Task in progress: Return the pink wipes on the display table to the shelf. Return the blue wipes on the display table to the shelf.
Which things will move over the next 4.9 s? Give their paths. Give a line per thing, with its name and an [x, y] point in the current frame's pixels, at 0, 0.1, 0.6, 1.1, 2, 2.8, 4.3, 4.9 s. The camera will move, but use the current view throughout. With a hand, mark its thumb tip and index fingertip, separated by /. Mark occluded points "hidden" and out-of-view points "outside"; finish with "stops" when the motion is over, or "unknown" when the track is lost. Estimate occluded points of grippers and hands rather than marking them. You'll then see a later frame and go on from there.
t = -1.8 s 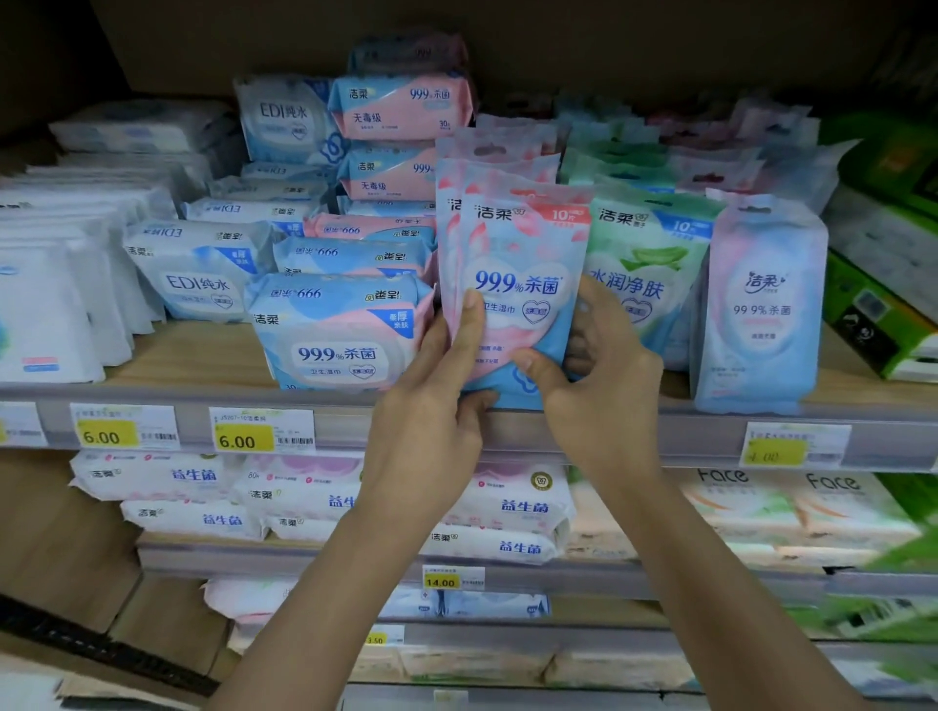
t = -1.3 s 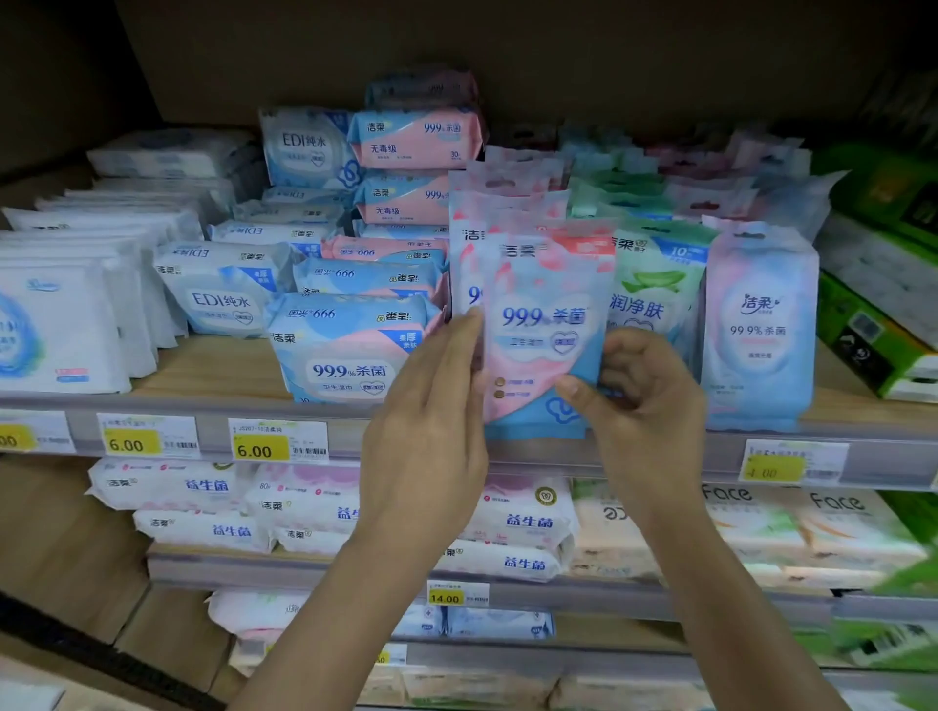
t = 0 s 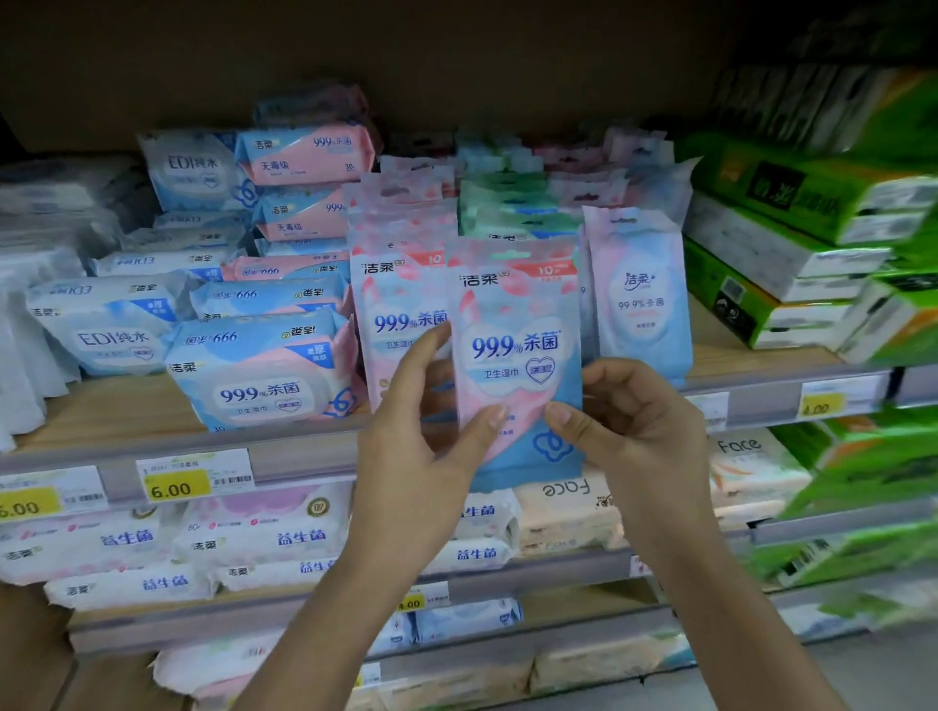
pink and blue wipes pouch: [516, 359] [559, 359] [671, 286] [631, 286] [630, 300] [613, 300] hidden hidden
left hand: [507, 416]/[463, 328] [541, 422]/[505, 323] [653, 338]/[627, 263] [612, 342]/[594, 277] [601, 360]/[589, 295] [582, 353]/[560, 298] outside unknown
right hand: [558, 415]/[581, 393] [593, 412]/[612, 386] [689, 319]/[706, 290] [644, 345]/[666, 300] [648, 341]/[656, 309] [631, 339]/[641, 294] outside unknown

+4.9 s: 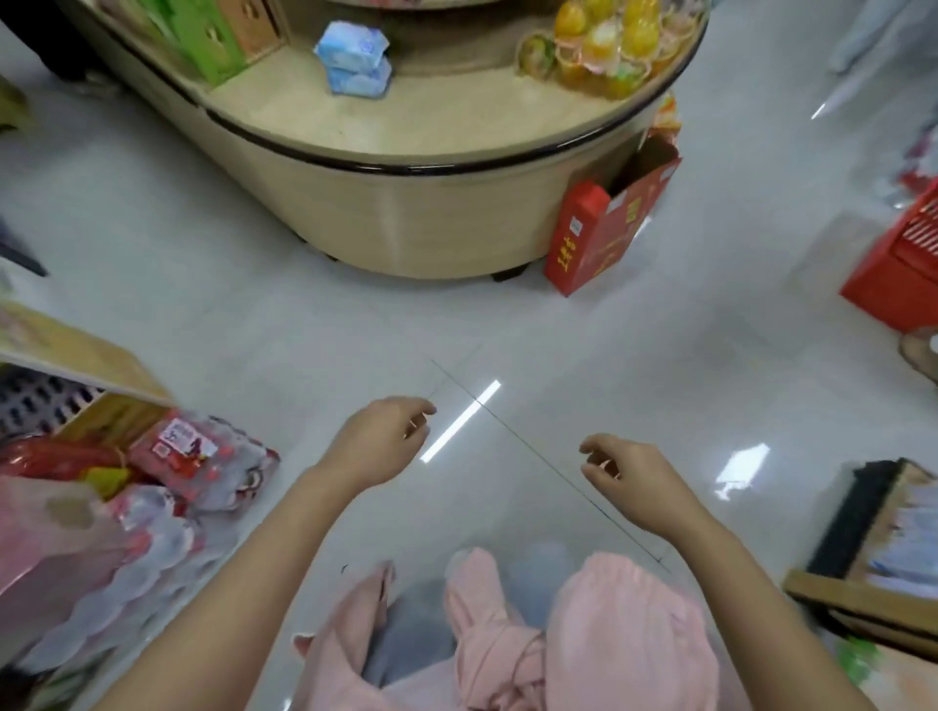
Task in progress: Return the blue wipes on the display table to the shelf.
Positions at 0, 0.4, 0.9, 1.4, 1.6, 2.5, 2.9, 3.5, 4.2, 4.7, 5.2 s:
stack of two blue EDI wipes packs: [355, 60] [355, 60] [355, 60] [355, 60] [355, 60] [379, 85] [423, 94] [553, 226] [881, 559] outside hidden
left hand: [425, 422]/[433, 408] [430, 244]/[437, 241] [358, 205]/[362, 208] [319, 46]/[301, 48] [323, 22]/[309, 64] [364, 61]/[368, 85] [411, 68]/[409, 78] [557, 192]/[564, 207] [919, 527]/[924, 528] outside unknown
right hand: [585, 463]/[580, 448] [572, 304]/[568, 303] [437, 122]/[433, 126] [387, 73]/[401, 70] [372, 43]/[402, 76] [380, 69]/[387, 82] [421, 75]/[444, 99] [539, 213]/[561, 248] [872, 541]/[876, 602] outside unknown

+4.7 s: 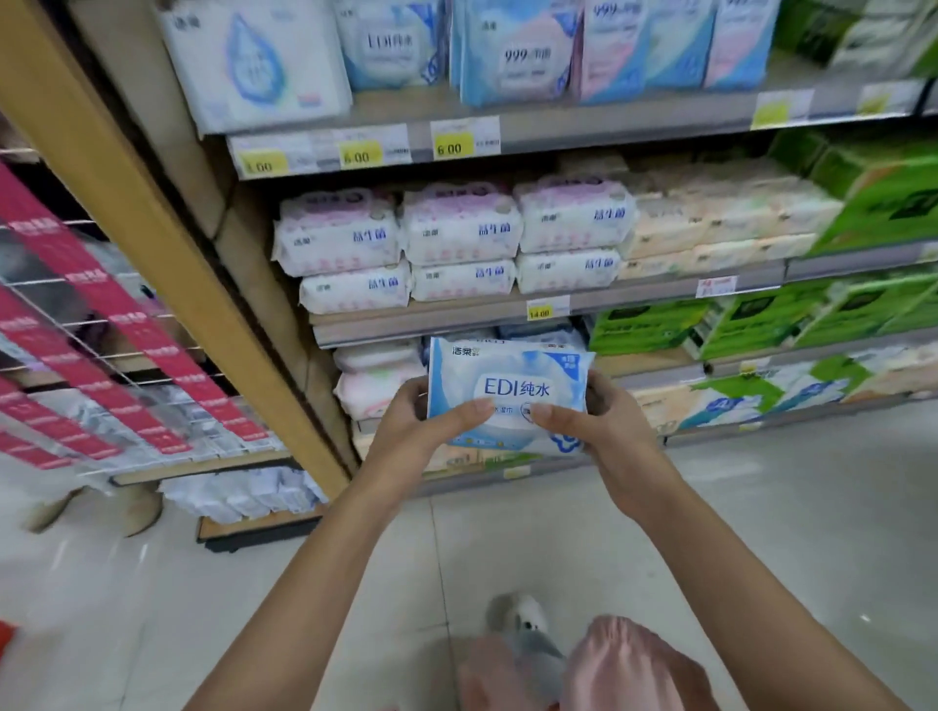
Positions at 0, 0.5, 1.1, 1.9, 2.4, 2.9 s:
stack of two blue EDI wipes packs: [509, 393] [466, 133] [397, 68] [396, 41] [396, 41] [396, 49]
left hand: [493, 399]/[469, 375] [453, 142]/[422, 134] [388, 84]/[369, 67] [385, 64]/[322, 9] [382, 71]/[338, 13] [382, 79]/[346, 27]
right hand: [536, 409]/[544, 362] [492, 148]/[498, 106] [417, 85]/[435, 25] [414, 67]/[463, 9] [419, 79]/[453, 1] [418, 79]/[437, 11]

